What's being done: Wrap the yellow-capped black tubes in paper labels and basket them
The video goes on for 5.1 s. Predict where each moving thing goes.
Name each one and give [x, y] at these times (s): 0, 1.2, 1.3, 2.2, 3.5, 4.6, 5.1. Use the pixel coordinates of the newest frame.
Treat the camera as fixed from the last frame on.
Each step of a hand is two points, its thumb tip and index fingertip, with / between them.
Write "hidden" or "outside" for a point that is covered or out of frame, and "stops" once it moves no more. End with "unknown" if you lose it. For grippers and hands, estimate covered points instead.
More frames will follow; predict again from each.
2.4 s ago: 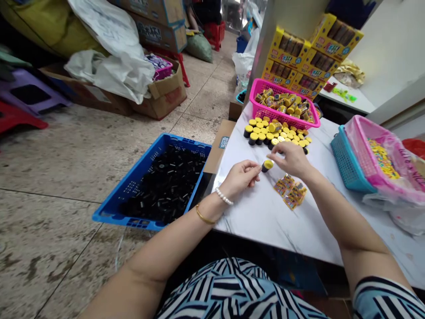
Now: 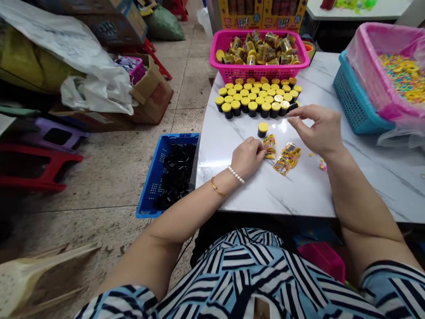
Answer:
yellow printed label: [269, 147] [262, 140] [261, 140] [268, 130] [260, 131] [250, 130] [253, 136]
yellow printed label: [269, 140] [244, 128] [239, 126] [232, 130] stops
left hand: [264, 151]/[262, 153] [258, 136]/[255, 140] [257, 136]/[256, 140] [253, 126]/[252, 136] [256, 127]/[254, 132] [250, 124]/[249, 126] [254, 129]/[255, 134]
right hand: [290, 116]/[287, 115] [262, 139]/[263, 143] [258, 139]/[258, 144] [269, 127]/[269, 136] [263, 130]/[267, 139] [269, 128]/[269, 120] [266, 140]/[270, 131]

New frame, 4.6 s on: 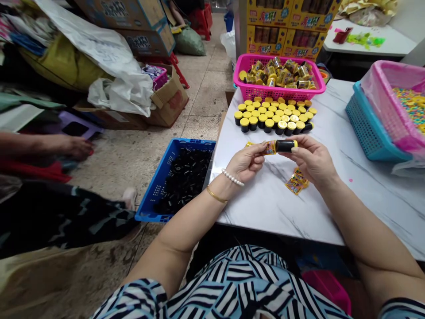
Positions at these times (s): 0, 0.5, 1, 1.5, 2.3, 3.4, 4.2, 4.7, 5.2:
yellow-capped black tube: [286, 146] [285, 154] [287, 152] [280, 154] [276, 153] [280, 157] [276, 161] [277, 153] [278, 154]
yellow printed label: [270, 148] [272, 154] [272, 152] [269, 152] [271, 153] [276, 156] [272, 160] [272, 154] [272, 153]
left hand: [271, 142]/[269, 144] [274, 148]/[274, 152] [279, 152]/[279, 142] [282, 161]/[281, 148] [285, 159]/[280, 153] [277, 145]/[277, 158] [276, 140]/[272, 163] [277, 144]/[274, 151] [281, 155]/[280, 149]
right hand: [290, 148]/[290, 141] [285, 159]/[289, 151] [291, 159]/[290, 144] [287, 160]/[286, 153] [277, 163]/[281, 153] [280, 166]/[283, 156] [277, 167]/[278, 162] [281, 158]/[285, 148] [278, 164]/[283, 152]

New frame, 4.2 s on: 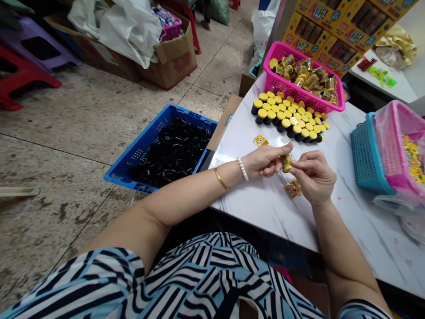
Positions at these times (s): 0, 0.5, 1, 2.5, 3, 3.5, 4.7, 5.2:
yellow-capped black tube: [286, 163] [287, 156] [288, 157] [309, 73] stops
yellow printed label: [261, 141] [261, 141] [261, 141] [265, 143] [269, 155] [294, 171] [286, 145] [306, 158]
left hand: [299, 144]/[284, 164] [297, 148]/[288, 153] [298, 159]/[294, 153] [264, 145]/[264, 145] [267, 146]/[262, 143] [294, 165]/[292, 169] [284, 146]/[279, 147] [291, 150]/[285, 152]
right hand: [287, 170]/[292, 166] [294, 162]/[300, 154] [289, 167]/[298, 157] [302, 116]/[301, 120] [292, 154]/[289, 154] [310, 152]/[288, 160] [299, 152]/[293, 153] [312, 146]/[302, 156]

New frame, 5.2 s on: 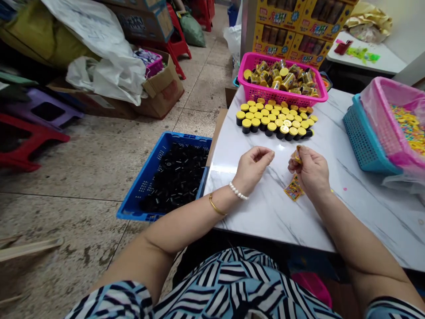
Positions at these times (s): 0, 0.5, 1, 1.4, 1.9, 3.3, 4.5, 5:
yellow-capped black tube: hidden hidden [283, 133] [283, 133] [281, 132] [281, 149] [276, 158] [273, 163]
yellow printed label: [296, 157] [288, 159] [276, 155] [275, 150] [265, 147] [278, 148] [273, 156] [273, 162]
left hand: [278, 153]/[274, 156] [284, 160]/[284, 163] [281, 157]/[277, 157] [279, 154]/[276, 152] [266, 143]/[263, 146] [274, 148]/[271, 132] [285, 161]/[279, 155] [282, 150]/[274, 160]
right hand: [298, 144]/[293, 156] [292, 149]/[286, 160] [277, 160]/[279, 161] [276, 155]/[278, 156] [283, 137]/[282, 132] [283, 155]/[287, 139] [280, 165]/[282, 160] [275, 170]/[280, 151]

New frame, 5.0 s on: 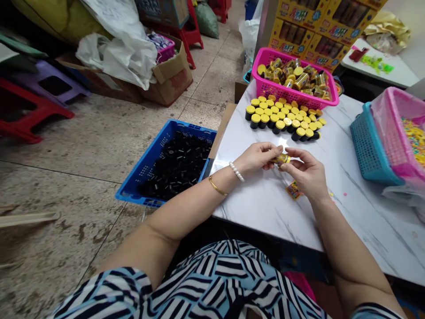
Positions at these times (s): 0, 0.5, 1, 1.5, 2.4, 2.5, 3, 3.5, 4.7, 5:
yellow-capped black tube: [282, 159] [281, 157] [274, 156] [279, 159] [285, 162] [287, 161] [287, 167] [277, 166] stops
yellow printed label: [280, 159] [279, 155] [275, 154] [279, 160] [281, 161] [282, 161] [287, 165] [280, 165] stops
left hand: [291, 148]/[281, 157] [288, 156]/[286, 153] [288, 150]/[278, 153] [289, 154]/[283, 155] [290, 145]/[282, 156] [290, 144]/[285, 160] [294, 153]/[284, 163] [292, 147]/[278, 166] stops
right hand: [281, 167]/[287, 150] [293, 154]/[284, 152] [280, 167]/[285, 155] [286, 167]/[287, 155] [283, 170]/[288, 154] [284, 172]/[287, 152] [294, 171]/[297, 165] [286, 174]/[290, 164] [289, 166]/[292, 164] [285, 170]/[286, 161]

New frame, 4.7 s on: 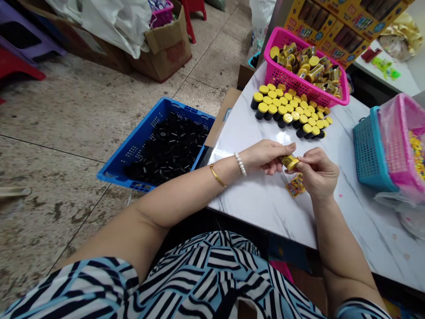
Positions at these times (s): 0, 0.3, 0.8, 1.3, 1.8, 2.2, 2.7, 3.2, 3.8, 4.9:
yellow-capped black tube: hidden [301, 132] [296, 131] [293, 131] [290, 131] [286, 142] stops
yellow printed label: hidden hidden hidden [297, 188] [297, 188] [299, 187] [300, 169] [308, 157] [305, 158] [294, 150]
left hand: [303, 142]/[288, 165] [300, 137]/[286, 163] [293, 141]/[282, 159] [287, 148]/[282, 151] [294, 179]/[293, 177] [296, 190]/[292, 189] [296, 169]/[290, 169] [300, 148]/[289, 152] [303, 156]/[292, 156] [298, 150]/[286, 151]
right hand: [295, 164]/[299, 162] [291, 167]/[294, 158] [283, 164]/[290, 146] unknown

